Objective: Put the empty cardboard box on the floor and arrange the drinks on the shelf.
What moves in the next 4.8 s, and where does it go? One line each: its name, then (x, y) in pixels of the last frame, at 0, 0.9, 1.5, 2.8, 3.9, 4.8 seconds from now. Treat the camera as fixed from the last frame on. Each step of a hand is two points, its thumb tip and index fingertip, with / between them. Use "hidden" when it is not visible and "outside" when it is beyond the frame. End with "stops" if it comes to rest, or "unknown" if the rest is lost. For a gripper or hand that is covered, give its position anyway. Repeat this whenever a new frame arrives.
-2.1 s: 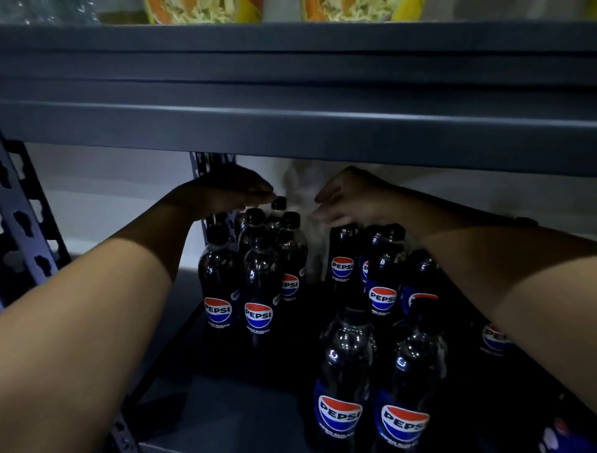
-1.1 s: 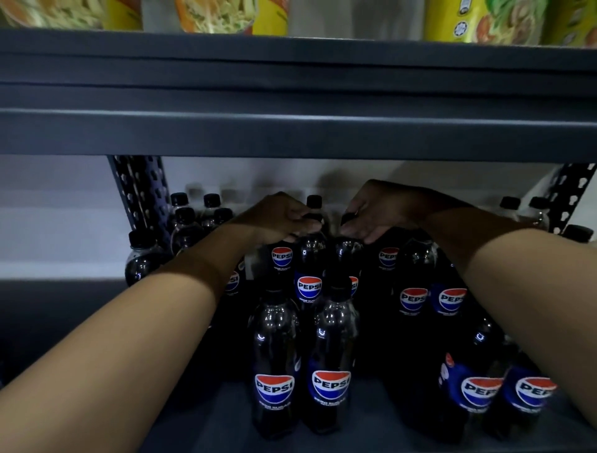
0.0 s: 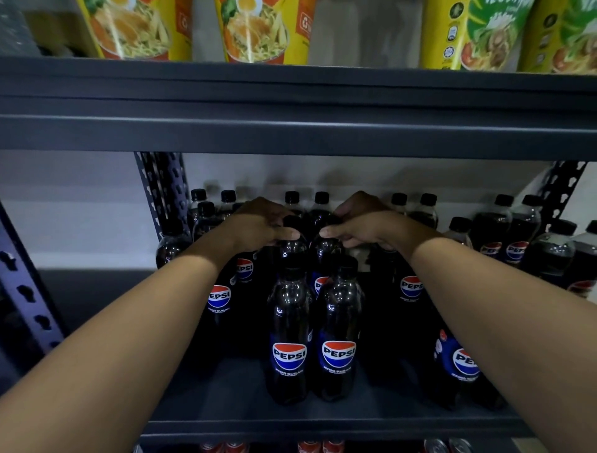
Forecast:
Pepsi bottle: (292, 257) (291, 253) (292, 252) (271, 261) stops
Pepsi bottle: (325, 263) (324, 264) (324, 263) (317, 249) stops
Pepsi bottle: (290, 336) (290, 336) (290, 336) (289, 339) (303, 338) (303, 338)
Pepsi bottle: (340, 334) (340, 334) (340, 334) (339, 341) hidden (317, 335)
Pepsi bottle: (172, 248) (172, 248) (172, 248) (172, 248) (167, 283) (144, 304)
Pepsi bottle: (219, 288) (219, 288) (219, 288) (219, 288) (199, 283) (196, 307)
left hand: (298, 235)/(301, 220) (297, 242)/(291, 235) (296, 242)/(287, 242) (288, 296)/(288, 277) (174, 231)/(166, 225) (144, 255)/(149, 240)
right hand: (318, 236)/(327, 227) (327, 247)/(335, 241) (325, 243)/(330, 240) (347, 299)/(338, 287) (197, 225)/(218, 211) (190, 249)/(218, 233)

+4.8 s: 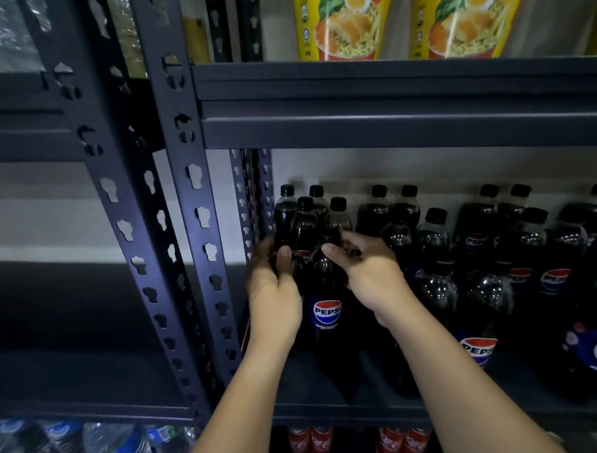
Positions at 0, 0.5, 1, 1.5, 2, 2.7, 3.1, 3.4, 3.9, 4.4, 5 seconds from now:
Pepsi bottle: (285, 294) (288, 312) (291, 326) stops
Pepsi bottle: (326, 297) (331, 314) (333, 328) stops
Pepsi bottle: (304, 235) (304, 235) (304, 235) (304, 235) (304, 235) (304, 235) (309, 244) (310, 243) (299, 252) (289, 252) (286, 251)
Pepsi bottle: (337, 224) (337, 224) (337, 224) (337, 224) (337, 224) (337, 224) (347, 238) (345, 240) (337, 242) (329, 244) (325, 245)
left hand: (280, 248)/(275, 233) (280, 265)/(280, 252) (280, 272)/(268, 251) (282, 272)/(276, 253) (281, 269)/(277, 253) (317, 185)/(307, 184) (310, 211)/(304, 204) (306, 208)/(305, 205) (295, 216)/(293, 209) (288, 215)/(282, 215) (282, 221)/(276, 217)
right hand: (322, 242)/(336, 227) (325, 264)/(325, 247) (331, 272)/(325, 257) (333, 274)/(328, 258) (333, 274)/(332, 263) (344, 207)/(347, 195) (340, 210)/(346, 206) (336, 210)/(343, 209) (329, 216)/(332, 213) (320, 220)/(321, 215) (316, 222)/(318, 215)

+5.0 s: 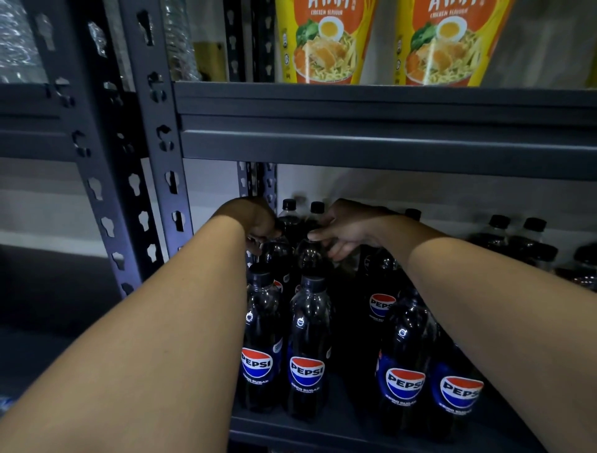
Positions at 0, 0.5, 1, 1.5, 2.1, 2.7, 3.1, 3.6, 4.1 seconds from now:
left hand: (276, 233)/(273, 229) (277, 233)/(276, 229) (280, 238)/(278, 230) (279, 237)/(274, 230) (278, 212)/(270, 208) (269, 445)/(267, 442) outside/(280, 445) outside/(280, 432) outside/(262, 442)
right hand: (308, 238)/(314, 231) (308, 238)/(316, 231) (310, 244)/(316, 224) (311, 243)/(317, 234) (304, 217)/(314, 208) outside outside outside/(300, 439) outside

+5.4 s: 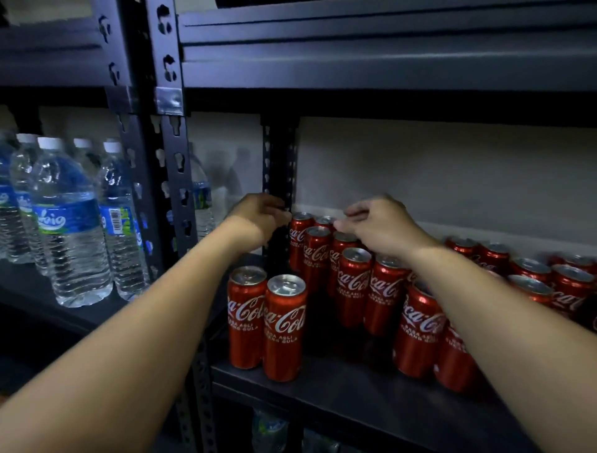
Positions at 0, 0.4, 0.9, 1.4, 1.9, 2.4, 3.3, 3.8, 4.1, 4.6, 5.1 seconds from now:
red Coca-Cola can: (247, 318) (247, 318) (247, 318) (247, 318) (247, 318) (247, 318) (239, 337) (237, 348) (278, 406) stops
red Coca-Cola can: (285, 328) (285, 328) (285, 328) (285, 328) (285, 328) (285, 328) (280, 341) (281, 351) (310, 365) stops
red Coca-Cola can: (316, 259) (316, 258) (306, 260) (284, 260) (281, 260) (280, 259) (280, 250) stops
red Coca-Cola can: (341, 257) (340, 256) (331, 263) (311, 268) (309, 267) (308, 266) (312, 258) stops
red Coca-Cola can: (418, 332) (418, 332) (418, 332) (418, 332) (418, 332) (418, 332) (418, 332) (418, 332) (418, 332) (437, 337) (417, 341)
red Coca-Cola can: (457, 355) (457, 355) (457, 355) (457, 355) (457, 355) (457, 355) (457, 355) (457, 355) (457, 355) (480, 347) (462, 354)
left hand: (288, 214)/(284, 204) (318, 239)/(307, 230) (310, 242)/(307, 235) (283, 246)/(277, 248) (283, 248)/(277, 250) (283, 246)/(278, 250) (253, 283)/(250, 263) (259, 268)/(251, 244) (326, 250)/(321, 237) (448, 293)/(431, 263) (428, 306)/(425, 286)
right hand: (333, 223)/(347, 218) (337, 238)/(355, 233) (329, 243)/(341, 241) (305, 251)/(318, 246) (301, 252)/(319, 246) (300, 249)/(317, 247) (266, 321)/(282, 295) (273, 326)/(296, 265) (358, 313)/(365, 258) (474, 325)/(478, 281) (465, 331)/(466, 303)

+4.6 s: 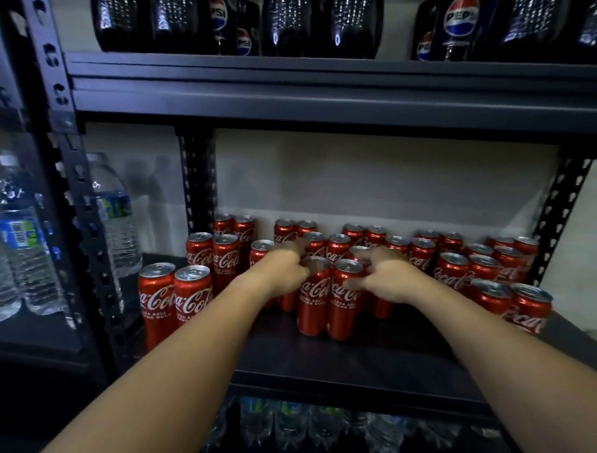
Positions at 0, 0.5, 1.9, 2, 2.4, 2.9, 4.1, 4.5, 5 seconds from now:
red Coca-Cola can: (314, 297) (300, 302) (255, 320) stops
red Coca-Cola can: (344, 300) (332, 306) (292, 321) stops
red Coca-Cola can: (314, 245) (314, 245) (314, 245) (314, 245) (314, 245) (314, 260) (336, 256) hidden hidden
red Coca-Cola can: (338, 248) (338, 248) (338, 248) (338, 248) (338, 248) (337, 261) (361, 238) (366, 237) (366, 237)
left hand: (323, 264)/(315, 244) (309, 275)/(310, 261) (257, 288)/(266, 275) (258, 288)/(266, 271) (284, 243)/(286, 230) (321, 238)/(310, 225) (341, 239)/(331, 226) (292, 228)/(286, 234) (264, 262)/(273, 242)
right hand: (343, 285)/(351, 254) (335, 290)/(338, 270) (293, 302)/(297, 279) (292, 302)/(297, 278) (334, 252)/(341, 244) (332, 243)/(344, 232) (362, 244)/(363, 231) (309, 236)/(311, 222) (290, 262)/(296, 250)

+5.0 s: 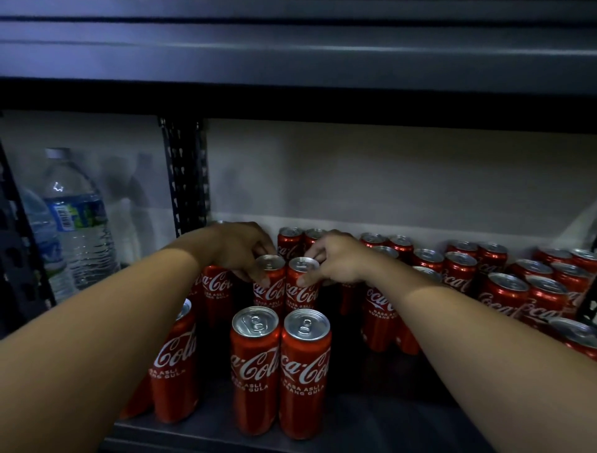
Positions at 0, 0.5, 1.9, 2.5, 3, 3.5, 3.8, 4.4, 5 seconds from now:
red Coca-Cola can: (304, 374) (304, 374) (304, 374) (304, 374) (308, 377) (319, 386) stops
red Coca-Cola can: (270, 283) (282, 282) (281, 282) (283, 272) stops
red Coca-Cola can: (302, 285) (314, 285) (314, 284) (324, 292) (324, 292) (324, 292) (324, 292) hidden hidden
red Coca-Cola can: (379, 313) (379, 313) (379, 313) (379, 313) (379, 313) (379, 313) (379, 313) (398, 313) (418, 358)
red Coca-Cola can: (409, 332) (409, 332) (409, 332) (409, 332) (409, 332) (409, 332) (409, 332) (432, 316) (458, 361)
left hand: (265, 285)/(276, 259) (281, 279)/(289, 251) (280, 282)/(288, 250) (289, 301)/(286, 285) (263, 360)/(285, 307) (335, 302)/(326, 279) (370, 271)/(362, 251) (401, 284)/(380, 274) (417, 323)/(399, 297)
right hand: (298, 286)/(305, 269) (309, 282)/(315, 262) (310, 281)/(319, 255) (293, 310)/(302, 295) (307, 363)/(306, 326) (329, 329)/(336, 291) (420, 259)/(421, 266) (421, 283)/(425, 262) (445, 322)/(441, 294)

